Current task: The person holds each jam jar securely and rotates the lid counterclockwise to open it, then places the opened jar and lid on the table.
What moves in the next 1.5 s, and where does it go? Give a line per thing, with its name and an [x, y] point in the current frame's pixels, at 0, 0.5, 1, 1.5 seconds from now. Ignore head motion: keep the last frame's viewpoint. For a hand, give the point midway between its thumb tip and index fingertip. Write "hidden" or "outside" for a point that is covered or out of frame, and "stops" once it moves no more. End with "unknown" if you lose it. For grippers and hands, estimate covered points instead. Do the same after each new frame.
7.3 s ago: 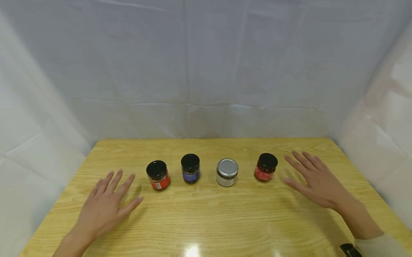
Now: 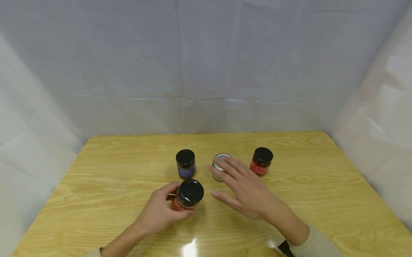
glass jam jar with red barcode label: [185, 199] [192, 199] [199, 202] [203, 205]
black jar lid with white underside: [191, 191] [202, 193] [211, 197] [216, 200]
left hand: [188, 196] [195, 196] [200, 200] [203, 204]
right hand: [206, 178] [211, 182] [215, 185] [210, 191]

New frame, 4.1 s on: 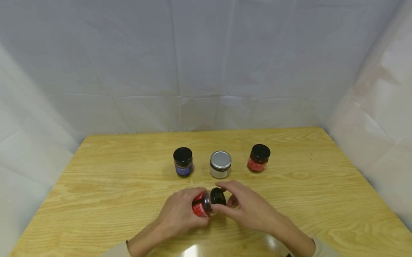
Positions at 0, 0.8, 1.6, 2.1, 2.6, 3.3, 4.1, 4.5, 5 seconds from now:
right hand: [209, 192] [208, 195] [209, 193] [208, 197] [208, 199] [207, 198] [206, 199] [205, 201] [206, 195]

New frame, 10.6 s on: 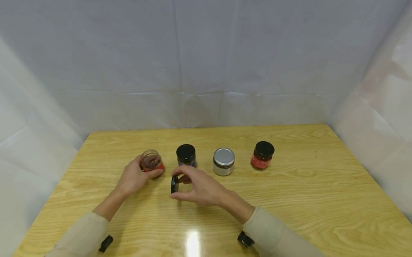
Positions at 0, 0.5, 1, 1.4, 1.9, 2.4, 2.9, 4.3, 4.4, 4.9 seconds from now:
black jar lid with white underside: [174, 185] [173, 184] [170, 183] [166, 185] [160, 191] [156, 195] [155, 196] [152, 197] stops
left hand: [153, 162] [151, 162] [142, 167] [140, 173] [137, 180] [134, 186] [135, 189] [136, 195] stops
right hand: [167, 184] [167, 183] [164, 181] [160, 183] [154, 188] [152, 192] [150, 194] [150, 196] [150, 196] [146, 194]

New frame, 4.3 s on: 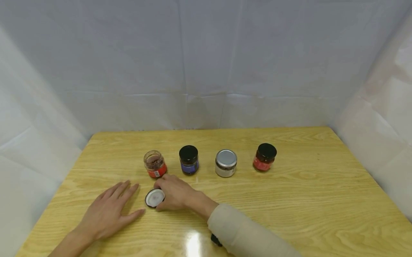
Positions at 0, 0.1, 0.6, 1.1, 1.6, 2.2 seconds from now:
left hand: [139, 195] [139, 195] [137, 194] [135, 184] [139, 176] [157, 167]
right hand: [153, 197] [153, 197] [149, 194] [149, 186] [168, 168] [196, 153]

